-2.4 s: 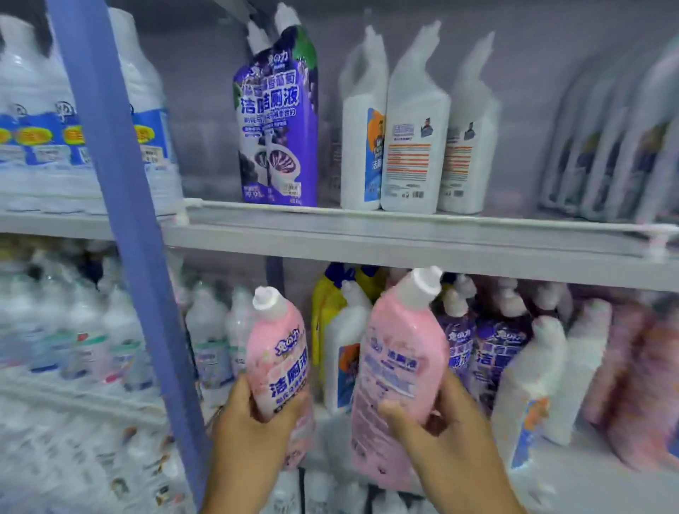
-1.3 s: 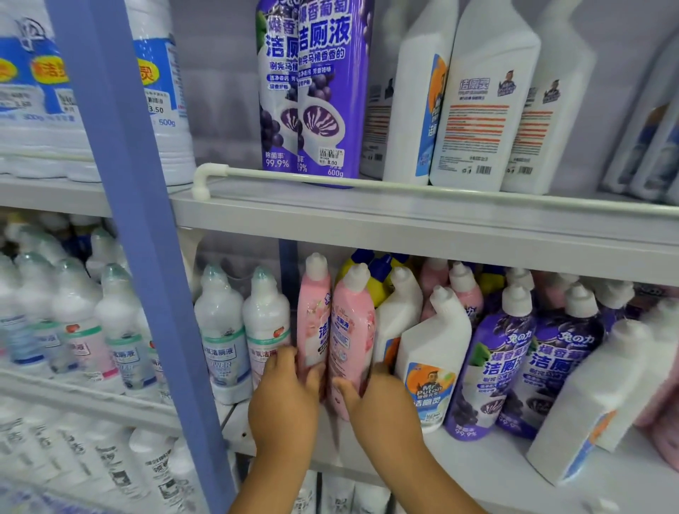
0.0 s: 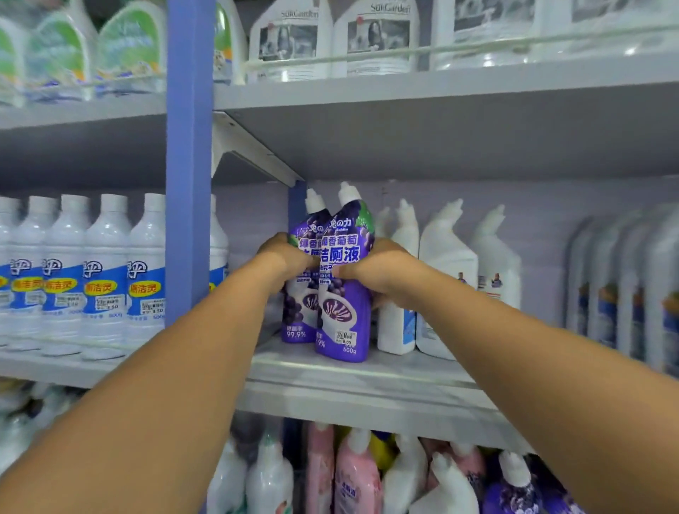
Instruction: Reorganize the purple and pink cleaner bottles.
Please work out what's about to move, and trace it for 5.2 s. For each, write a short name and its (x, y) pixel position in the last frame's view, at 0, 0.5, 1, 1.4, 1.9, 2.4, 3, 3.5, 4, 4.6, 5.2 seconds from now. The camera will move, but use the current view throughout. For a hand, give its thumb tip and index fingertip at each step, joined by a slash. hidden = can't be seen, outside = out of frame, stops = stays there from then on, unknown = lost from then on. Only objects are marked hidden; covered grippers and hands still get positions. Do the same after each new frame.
purple cleaner bottle: (303, 276) (335, 213) outside outside outside outside stops
purple cleaner bottle: (346, 278) (443, 195) outside outside outside outside stops
white angled-neck cleaner bottle: (446, 493) (446, 493) (446, 493) (446, 493) (446, 493) (446, 493) outside (477, 450) (469, 249) (341, 285) (329, 283)
white angled-neck cleaner bottle: outside outside outside outside outside outside outside outside outside (585, 297) (587, 295)
left hand: (327, 264)/(311, 253) (354, 207)/(326, 173) outside/(300, 511) outside/(297, 511) outside outside/(449, 482) outside unknown
right hand: (329, 271)/(345, 263) (432, 230)/(447, 192) outside outside outside outside outside outside outside (541, 320)/(552, 313) (543, 316)/(574, 310)

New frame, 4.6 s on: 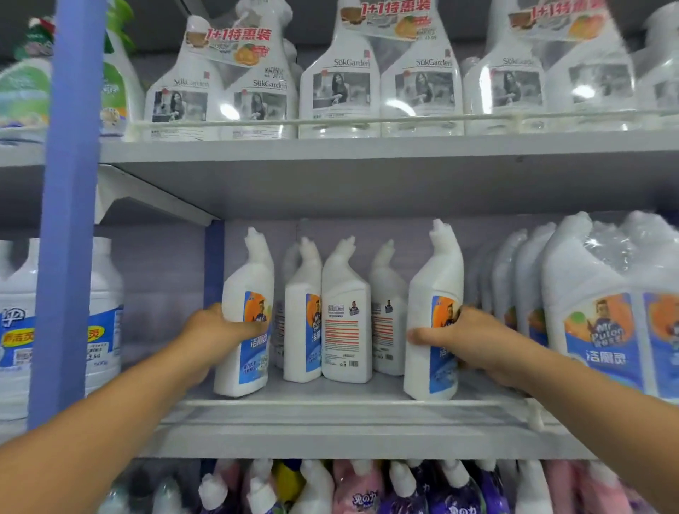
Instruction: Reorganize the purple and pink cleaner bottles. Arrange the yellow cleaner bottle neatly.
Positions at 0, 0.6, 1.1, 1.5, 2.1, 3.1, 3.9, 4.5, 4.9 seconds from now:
white angled-neck cleaner bottle: (246, 318) (239, 317) (250, 280) stops
white angled-neck cleaner bottle: (434, 316) (448, 313) (417, 326) stops
white angled-neck cleaner bottle: (303, 316) (303, 316) (305, 319) (248, 323) (215, 305) stops
white angled-neck cleaner bottle: (346, 316) (346, 316) (346, 316) (405, 320) (440, 307) stops
white angled-neck cleaner bottle: (283, 307) (283, 307) (283, 307) (283, 307) (283, 307) (305, 313) (310, 310) stops
white angled-neck cleaner bottle: hidden hidden hidden (334, 310) (334, 310) (351, 314) (350, 309) stops
left hand: (270, 332)/(252, 320) (252, 328)/(222, 306) (321, 303)/(306, 265) (260, 308)/(249, 266) (289, 262)/(290, 251) (321, 285)/(308, 277) (310, 296)/(308, 277) stops
right hand: (405, 338)/(419, 331) (416, 334)/(449, 327) (329, 286)/(350, 269) (390, 293)/(407, 282) (428, 261)/(450, 247) (352, 259)/(359, 244) (353, 267)/(358, 261) (348, 259)/(358, 252) (350, 262)/(358, 259)

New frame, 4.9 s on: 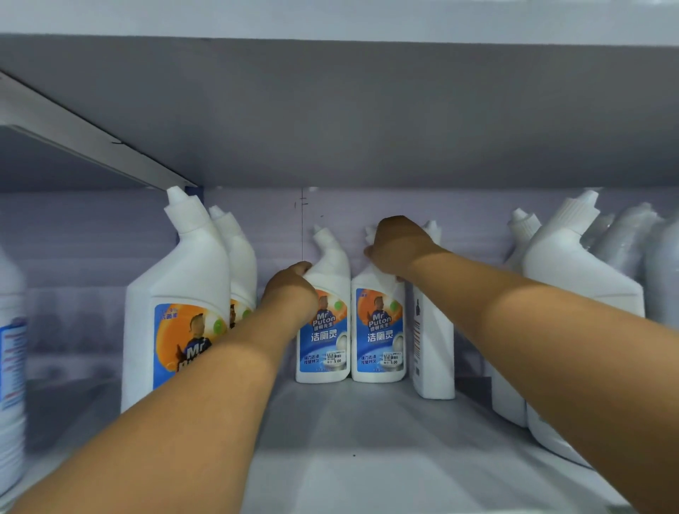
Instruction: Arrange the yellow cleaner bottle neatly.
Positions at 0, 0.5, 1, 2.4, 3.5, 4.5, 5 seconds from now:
white angled-neck cleaner bottle: (241, 276) (241, 276) (240, 326) (386, 319) stops
white angled-neck cleaner bottle: (178, 318) (178, 318) (148, 356) (323, 320) (319, 320) (311, 324) hidden
white angled-neck cleaner bottle: (581, 313) (581, 313) (581, 313) (581, 313) (581, 313) (581, 313) (496, 332)
white angled-neck cleaner bottle: (433, 323) (440, 314) (428, 273) (428, 273) (459, 318) (340, 338) (324, 329)
left hand: (316, 295)/(312, 269) (236, 189)/(216, 160) (191, 317)/(170, 275) (320, 309)/(317, 278) (314, 280)/(303, 262) (355, 296)/(345, 261) (328, 292)/(332, 256)
right hand: (375, 248)/(383, 244) (398, 208)/(398, 214) (191, 272)/(209, 254) (376, 226)/(397, 252) (449, 223)/(451, 221) (557, 246)/(593, 235) (450, 265)/(476, 264)

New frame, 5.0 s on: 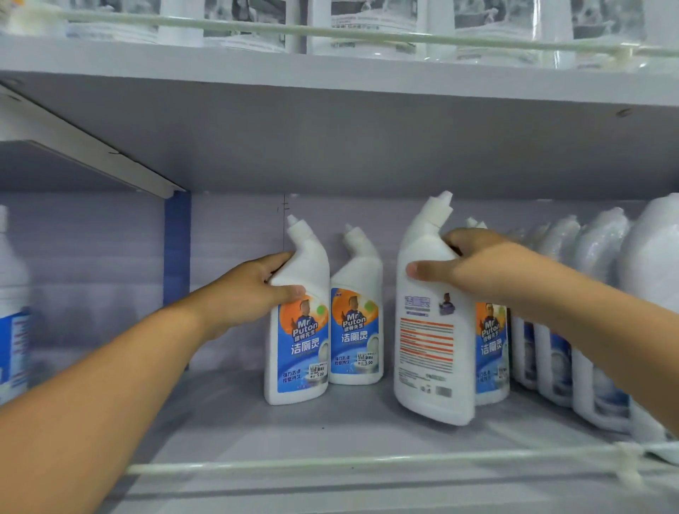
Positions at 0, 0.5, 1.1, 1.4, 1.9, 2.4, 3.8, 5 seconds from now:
white angled-neck cleaner bottle: (490, 329) (490, 329) (490, 329) (490, 329) (490, 329) (490, 329) (295, 325) (294, 315)
white angled-neck cleaner bottle: (435, 318) (399, 323) (385, 325) (356, 320) (354, 320) (355, 317) (360, 321) (361, 311)
left hand: (304, 288)/(309, 256) (294, 285)/(300, 246) (297, 287)/(300, 261) (297, 289)/(300, 261) (299, 308)/(283, 300) (286, 344)/(285, 342) (309, 292)/(296, 266) (287, 338)/(275, 329)
right hand: (406, 264)/(430, 264) (390, 250)/(378, 255) (372, 237)/(375, 228) (349, 234)/(355, 217) (352, 281)/(376, 276) (347, 327)/(373, 328) (371, 231)/(383, 225) (358, 329)/(368, 328)

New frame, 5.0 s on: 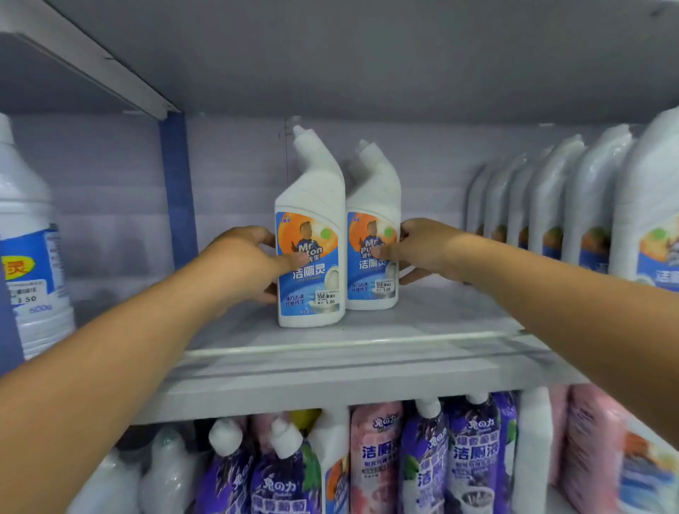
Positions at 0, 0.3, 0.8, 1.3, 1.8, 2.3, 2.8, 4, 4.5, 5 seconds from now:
white angled-neck cleaner bottle: (331, 461) (331, 461) (331, 461) (341, 442) (333, 442) (358, 502) outside outside outside (344, 170)
white angled-neck cleaner bottle: (534, 450) (534, 450) (534, 450) (538, 449) (522, 444) (532, 471) (581, 503) outside outside (489, 199)
left hand: (307, 258)/(294, 252) (323, 242)/(279, 219) outside/(450, 480) (407, 466)/(358, 444) (356, 407)/(333, 414) (375, 442)/(343, 429) (436, 513)/(388, 485) outside outside (387, 234)/(356, 204)
right hand: (370, 251)/(377, 252) (426, 227)/(429, 230) outside/(670, 459) (566, 447)/(564, 416) (529, 390)/(526, 381) (540, 418)/(538, 410) (593, 452)/(580, 428) outside outside (463, 245)/(486, 230)

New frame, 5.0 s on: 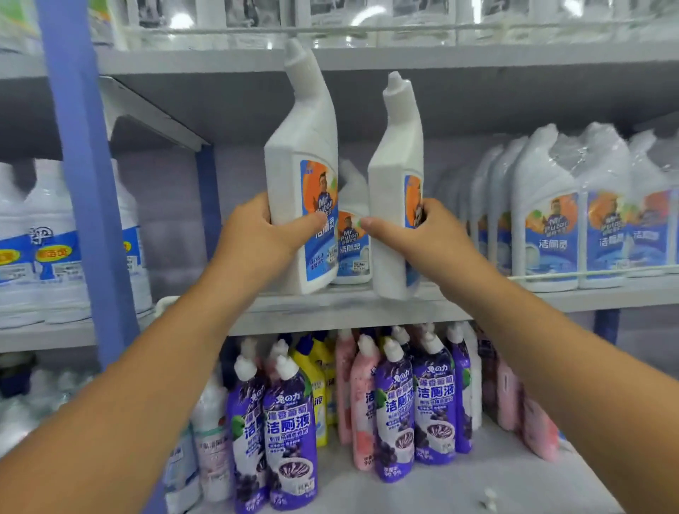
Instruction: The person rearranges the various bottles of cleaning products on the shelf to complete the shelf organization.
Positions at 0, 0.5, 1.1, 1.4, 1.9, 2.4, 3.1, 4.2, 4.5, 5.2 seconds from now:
white angled-neck cleaner bottle: (303, 180) (305, 227) (300, 229) (301, 227) (303, 226) (304, 226) (304, 226) hidden hidden hidden
white angled-neck cleaner bottle: (397, 193) (369, 223) (351, 225) (352, 224) (352, 222) (350, 233) stops
white angled-neck cleaner bottle: (473, 376) (473, 376) (473, 376) (473, 376) (473, 376) (473, 376) (473, 376) (481, 370) (493, 371) (537, 410)
white angled-neck cleaner bottle: (586, 388) (586, 388) (586, 388) (586, 388) (586, 388) (586, 388) (586, 388) (584, 388) (594, 389) (618, 400)
left hand: (323, 213)/(309, 199) (315, 241)/(309, 232) (305, 260)/(292, 249) (302, 256)/(293, 249) (303, 258)/(286, 254) (313, 258)/(278, 234) (469, 391)/(442, 368) (468, 318)/(441, 318) (492, 341)/(484, 337) (530, 372)/(506, 364)
right hand: (364, 218)/(391, 211) (336, 234)/(381, 231) (343, 257)/(361, 251) (346, 258)/(355, 258) (361, 253)/(373, 260) (416, 238)/(411, 229) (586, 384)/(581, 370) (577, 353)/(576, 346) (587, 353)/(584, 345) (609, 376)/(605, 356)

